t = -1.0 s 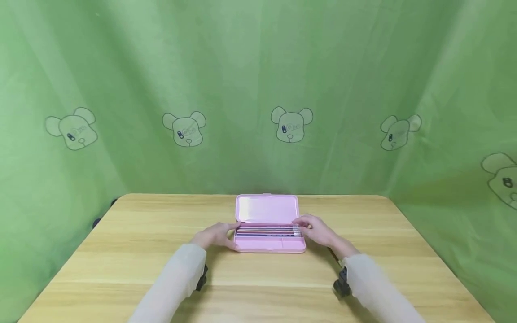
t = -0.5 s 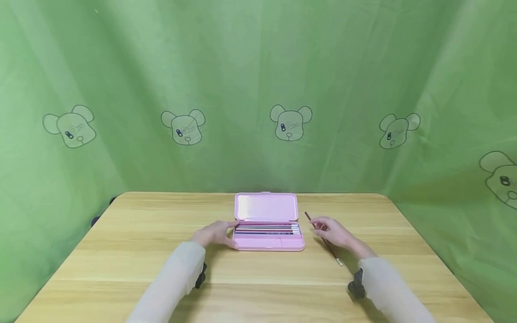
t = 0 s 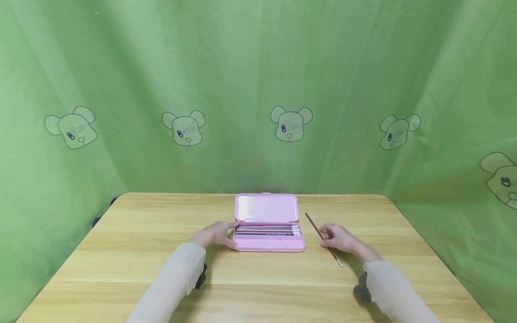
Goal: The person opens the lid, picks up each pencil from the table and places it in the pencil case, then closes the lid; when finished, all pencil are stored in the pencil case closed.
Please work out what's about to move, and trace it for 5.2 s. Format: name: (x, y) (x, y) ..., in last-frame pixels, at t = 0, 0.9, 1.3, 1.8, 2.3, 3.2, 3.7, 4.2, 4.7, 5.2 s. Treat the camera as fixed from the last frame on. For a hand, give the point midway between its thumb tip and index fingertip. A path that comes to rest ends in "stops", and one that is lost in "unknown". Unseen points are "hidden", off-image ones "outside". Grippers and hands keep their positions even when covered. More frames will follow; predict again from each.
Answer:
red pencil: (324, 240) (325, 236) (317, 228) (290, 226) (266, 225) (265, 226) hidden hidden hidden hidden
right hand: (331, 236) (333, 233) (326, 226) (305, 225) (284, 226) (280, 223) (305, 216) (308, 212) (310, 209) (313, 212)

